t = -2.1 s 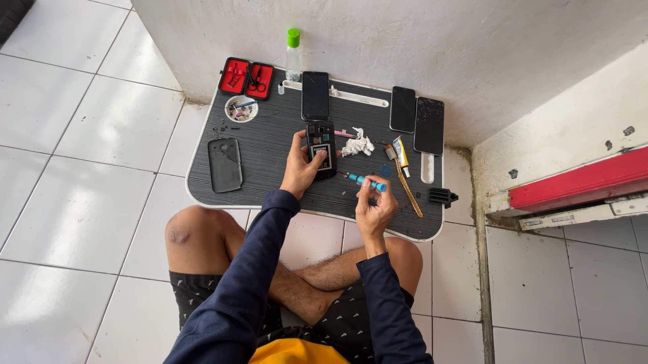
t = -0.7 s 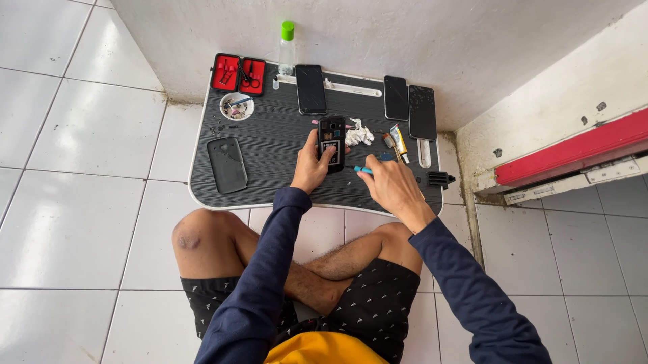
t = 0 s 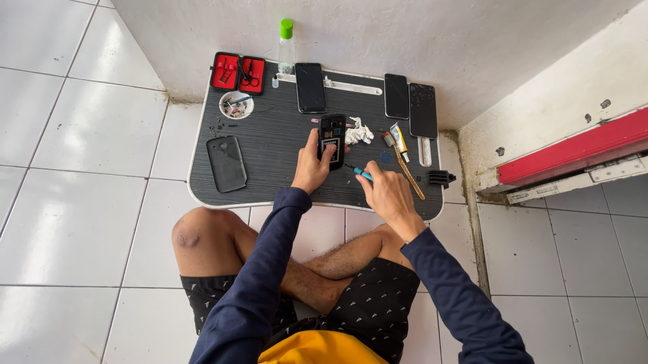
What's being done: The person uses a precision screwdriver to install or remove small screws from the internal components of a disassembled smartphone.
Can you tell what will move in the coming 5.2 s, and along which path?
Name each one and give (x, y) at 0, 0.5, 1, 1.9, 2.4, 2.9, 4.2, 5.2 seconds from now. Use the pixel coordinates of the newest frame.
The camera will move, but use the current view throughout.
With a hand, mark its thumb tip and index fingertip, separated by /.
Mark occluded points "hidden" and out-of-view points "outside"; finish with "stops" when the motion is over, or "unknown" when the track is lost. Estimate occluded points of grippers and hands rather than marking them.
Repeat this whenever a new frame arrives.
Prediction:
blue precision screwdriver: (366, 175) (366, 175) (366, 175) (364, 176) (364, 174) (363, 175) (384, 165) (387, 154)
right hand: (362, 178)/(369, 174) (359, 175)/(371, 176) (361, 176)/(370, 168) (363, 180)/(365, 168) (364, 179)/(366, 170) (358, 175)/(366, 175) (377, 163)/(375, 163) (382, 148)/(379, 148)

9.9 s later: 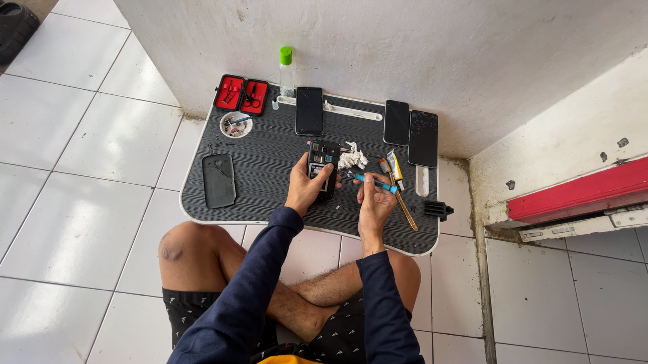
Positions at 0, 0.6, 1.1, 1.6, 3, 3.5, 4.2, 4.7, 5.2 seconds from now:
blue precision screwdriver: (376, 183) (376, 183) (376, 183) (376, 183) (376, 183) (376, 184) (376, 183) (357, 182) (354, 175)
right hand: (369, 175)/(366, 175) (371, 176)/(367, 175) (369, 176)/(365, 175) (370, 175)/(366, 176) (370, 176)/(367, 176) (371, 177)/(367, 176) (369, 177)/(365, 177) (347, 180)/(349, 174) (345, 171)/(354, 169)

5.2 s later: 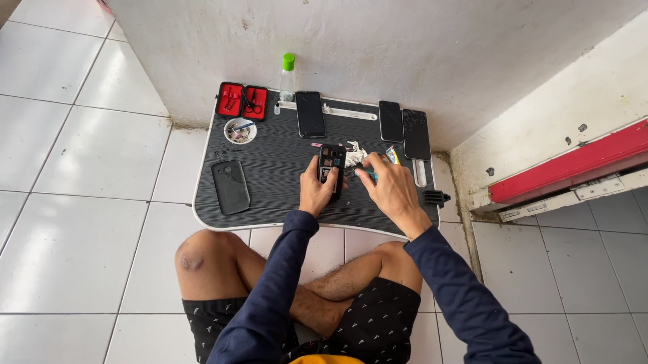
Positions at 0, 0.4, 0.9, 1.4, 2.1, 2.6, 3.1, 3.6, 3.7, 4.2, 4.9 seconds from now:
blue precision screwdriver: (369, 174) (363, 175) (362, 169) (358, 172) (358, 172) (359, 173) (356, 174) (355, 173) (355, 172) (362, 175) (355, 176)

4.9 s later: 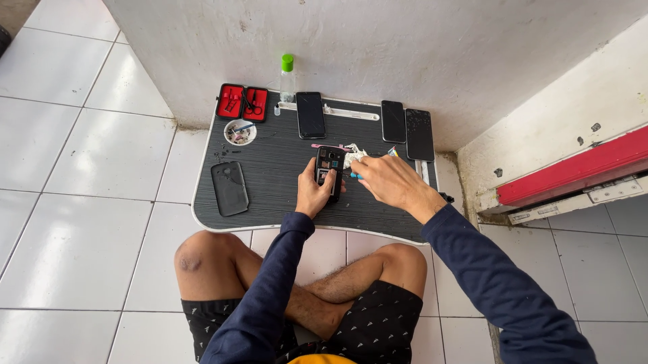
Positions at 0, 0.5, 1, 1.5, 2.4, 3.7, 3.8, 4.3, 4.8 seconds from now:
blue precision screwdriver: (356, 176) (359, 177) (384, 178) (380, 197) stops
left hand: (336, 172)/(335, 171) (337, 173)/(335, 172) (324, 165)/(331, 162) (316, 159)/(330, 157) (312, 157)/(331, 157) (316, 157)/(325, 155) (316, 157)/(325, 155) (321, 157)/(327, 155) (324, 154)/(323, 152)
right hand: (363, 177)/(358, 168) (359, 180)/(360, 176) (372, 180)/(374, 176) (373, 194)/(377, 191) (349, 224)/(350, 212) (352, 212)/(355, 209) (352, 212)/(355, 209) (353, 212)/(353, 211) (352, 205)/(351, 206)

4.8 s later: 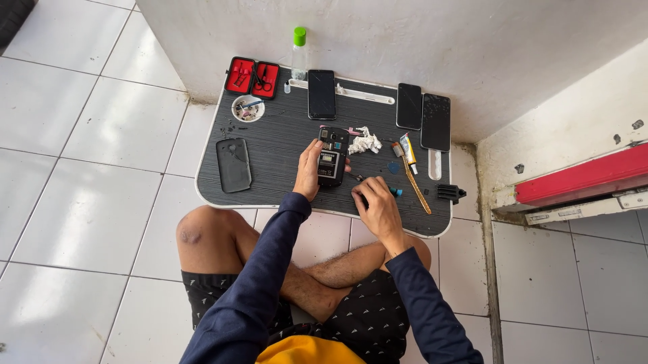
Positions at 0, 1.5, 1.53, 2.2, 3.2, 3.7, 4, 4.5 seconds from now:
opened black smartphone without back cover: (332, 157) (322, 170) (322, 169) (318, 170) (319, 161) (320, 156) (318, 155) (312, 154)
crumpled white tissue: (364, 143) (364, 143) (364, 143) (364, 143) (332, 141) (334, 151) (335, 159) (323, 169)
left hand: (326, 138)/(327, 137) (305, 152)/(332, 160) (304, 151)/(331, 160) (301, 151)/(329, 160) (307, 147)/(315, 144) (306, 145)/(316, 145) (303, 144)/(315, 144) (292, 146)/(310, 140)
right hand: (354, 193)/(353, 195) (357, 201)/(360, 198) (357, 202)/(360, 198) (362, 166)/(361, 161) (328, 148)/(325, 145) (327, 164)/(325, 165) (327, 168)/(327, 170) (313, 177)/(311, 176)

